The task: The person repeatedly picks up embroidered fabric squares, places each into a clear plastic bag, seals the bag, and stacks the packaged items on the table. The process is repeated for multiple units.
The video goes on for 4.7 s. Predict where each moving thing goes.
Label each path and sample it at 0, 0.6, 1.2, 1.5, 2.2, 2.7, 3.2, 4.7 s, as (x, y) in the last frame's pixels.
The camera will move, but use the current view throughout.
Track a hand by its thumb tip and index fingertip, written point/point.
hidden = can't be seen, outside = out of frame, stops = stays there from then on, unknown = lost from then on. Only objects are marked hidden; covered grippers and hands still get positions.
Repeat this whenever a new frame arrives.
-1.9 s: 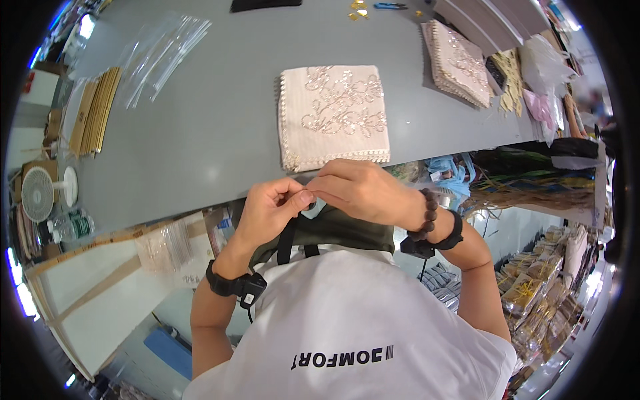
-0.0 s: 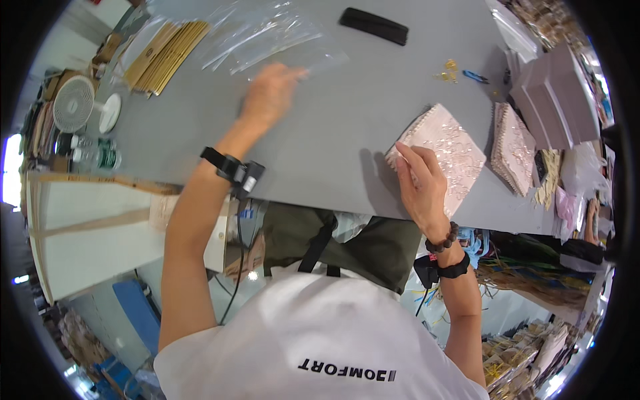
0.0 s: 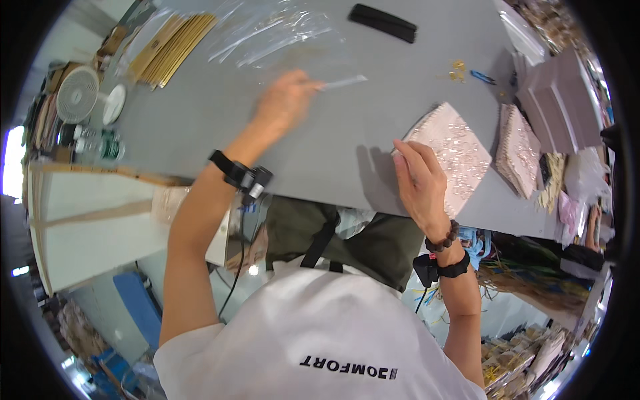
pink embroidered fabric square: (447, 155) (442, 159) (438, 156) (428, 169) (400, 168) (351, 176) (357, 151) (320, 142)
clear plastic zip bag: (310, 62) (334, 124) (314, 115) (335, 135) (327, 135) (302, 141) (337, 115) (323, 142)
small gold tag: hidden (416, 153) hidden hidden hidden hidden hidden (328, 90)
left hand: (309, 93)/(315, 85) (292, 162)/(293, 159) (329, 165)/(338, 137) (372, 180)/(398, 163) (364, 134)/(361, 121) (347, 135)/(345, 133) (316, 154)/(305, 164) (327, 150)/(327, 117)
right hand: (397, 159)/(399, 142) (312, 166)/(314, 159) (409, 157)/(393, 132) (396, 163)/(405, 122) (359, 161)/(376, 124) (311, 193)/(315, 163) (320, 138)/(338, 97) (323, 195)/(335, 139)

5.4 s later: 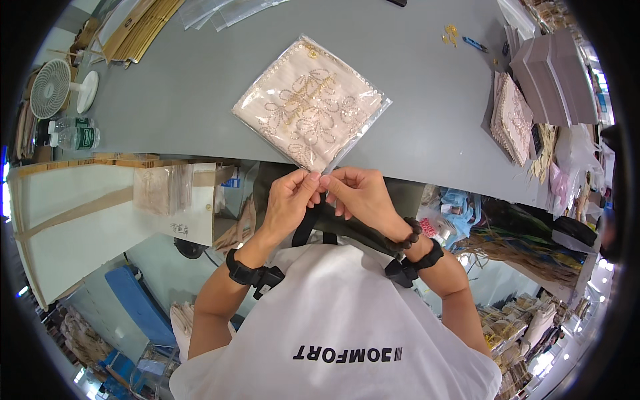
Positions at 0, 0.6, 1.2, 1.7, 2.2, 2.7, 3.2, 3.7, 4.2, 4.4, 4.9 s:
pink embroidered fabric square: (310, 105) (274, 102) (229, 148) (256, 149) (185, 226) (166, 183) (160, 187) stops
clear plastic zip bag: (312, 105) (272, 106) (231, 145) (254, 144) (188, 222) (169, 181) (162, 187) stops
clear plastic zip bag: hidden hidden hidden hidden hidden hidden outside (298, 10) (315, 51) (307, 55) (307, 55)
left hand: (317, 172)/(319, 189) (262, 177)/(266, 174) (219, 196)/(216, 173) (233, 168)/(242, 160) (179, 234)/(178, 229) (162, 202)/(163, 208) (182, 92)/(187, 75) (281, 38)/(284, 32) (310, 96)/(314, 87) (384, 111)/(391, 102) (511, 112)/(500, 119)
right hand: (325, 181)/(322, 188) (327, 126)/(337, 93) (285, 141)/(271, 115) (298, 157)/(288, 135) (330, 139)/(316, 125) (345, 149)/(330, 136) (375, 149)/(366, 137) (448, 147)/(448, 134) (490, 124)/(496, 119) (498, 119)/(495, 119) (525, 124)/(514, 120)

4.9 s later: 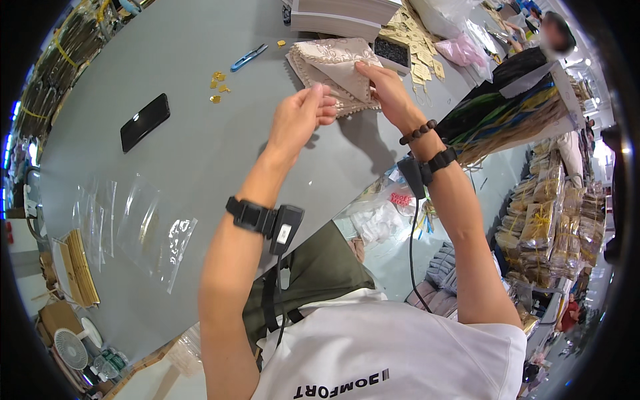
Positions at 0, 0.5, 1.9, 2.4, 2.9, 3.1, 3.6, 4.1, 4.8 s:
pink embroidered fabric square: (338, 68) (307, 103) (243, 202) (243, 202) (243, 202) (243, 202) (246, 195) (249, 192) (253, 191)
small gold tag: hidden hidden hidden (247, 272) (236, 245) (234, 248) (239, 240) (237, 240) hidden
left hand: (320, 82)/(328, 92) (287, 106)/(292, 99) (246, 270)/(257, 274) (247, 273)/(265, 281) (230, 247)/(228, 244) (230, 248)/(234, 248) (238, 248)/(233, 244) (235, 246)/(231, 244) (187, 262)/(182, 258)
right hand: (359, 61)/(348, 68) (327, 80)/(326, 70) (256, 276)/(245, 270) (257, 278)/(250, 272) (243, 241)/(236, 239) (241, 251)/(231, 247) (244, 241)/(239, 237) (244, 242)/(241, 235) (207, 258)/(194, 241)

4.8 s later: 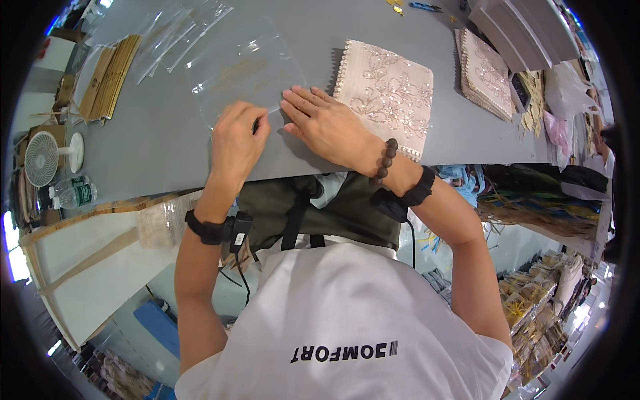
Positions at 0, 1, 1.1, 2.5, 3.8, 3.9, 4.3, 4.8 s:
pink embroidered fabric square: (386, 97) (384, 121) (384, 121) (308, 142) (259, 123) (261, 120) (251, 120) (261, 125)
clear plastic zip bag: (245, 78) (222, 98) (223, 104) (248, 138) (261, 124) (264, 122) (254, 121) (263, 127)
small gold tag: hidden (346, 109) hidden hidden hidden hidden (224, 63) (249, 61)
left hand: (257, 119)/(256, 112) (237, 145)/(233, 139) (248, 143)/(247, 130) (294, 100)/(291, 96) (255, 125)/(240, 103) (258, 128)/(244, 105) (254, 127)/(246, 100) (256, 180)/(250, 188)
right hand: (290, 125)/(289, 101) (392, 109)/(392, 83) (375, 130)/(363, 99) (272, 184)/(254, 147) (260, 129)/(260, 90) (270, 129)/(272, 93) (275, 156)/(269, 104) (312, 181)/(312, 160)

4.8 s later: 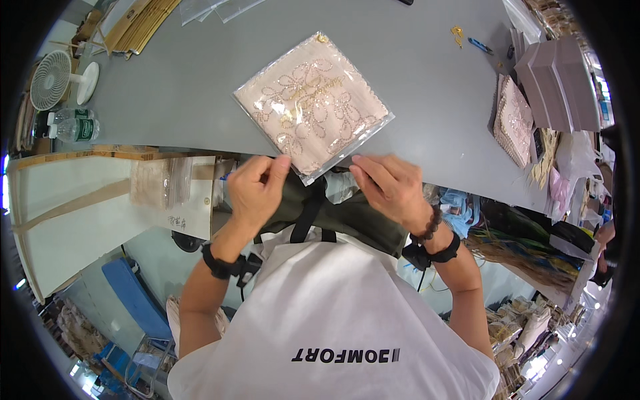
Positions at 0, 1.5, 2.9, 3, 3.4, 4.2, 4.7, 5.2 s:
pink embroidered fabric square: (312, 105) (157, 181) stops
clear plastic zip bag: (314, 108) (159, 181) stops
pink embroidered fabric square: (514, 120) (514, 120) (514, 120) (514, 120) (515, 120) (515, 114) (411, 110) (400, 115)
clear plastic zip bag: hidden hidden outside outside (296, 21) (288, 20) stops
left hand: (287, 159)/(276, 166) (152, 201)/(155, 199) (263, 12)/outside (272, 16)/(278, 5) (300, 60)/(304, 49) (510, 112)/(504, 124) (375, 118)/(368, 109) (352, 142)/(352, 114)
right hand: (349, 175)/(354, 154) (368, 141)/(367, 146) (350, 164)/(351, 162) (377, 153)/(380, 150) (493, 126)/(500, 120) (510, 128)/(510, 124) (458, 49)/(457, 48) (456, 50)/(459, 55)

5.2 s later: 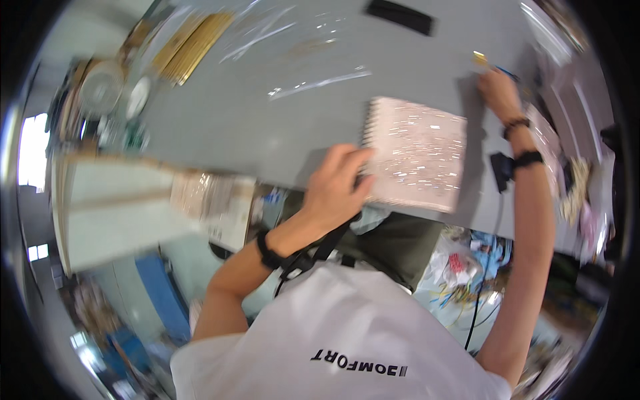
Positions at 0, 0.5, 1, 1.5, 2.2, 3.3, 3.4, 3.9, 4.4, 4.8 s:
pink embroidered fabric square: (415, 153) (412, 151) (412, 151) (412, 151) (412, 151) (412, 151) (412, 151) (412, 151) (433, 164) (425, 166)
clear plastic zip bag: (315, 58) (315, 58) (315, 58) (315, 58) (315, 58) (329, 87) (323, 96) (294, 104) (299, 106) (324, 132)
small gold tag: hidden hidden (397, 200) (385, 195) (369, 189) (396, 145) (396, 145) (396, 145) (401, 132) (401, 107)
left hand: (370, 179)/(369, 152) (379, 190)/(384, 176) (382, 213)/(383, 216) (375, 216)/(371, 218) (362, 191)/(362, 184) (325, 130)/(324, 125) (306, 142)/(306, 136) (275, 150)/(276, 144) (299, 155)/(297, 150) (360, 177)/(383, 150)
right hand: (484, 79)/(487, 83) (442, 122)/(437, 113) (387, 208)/(384, 189) (388, 225)/(382, 215) (376, 195)/(375, 187) (344, 155)/(348, 134) (333, 161)/(338, 140) (331, 136)/(336, 123) (438, 152)/(444, 130) (387, 160)/(399, 115)

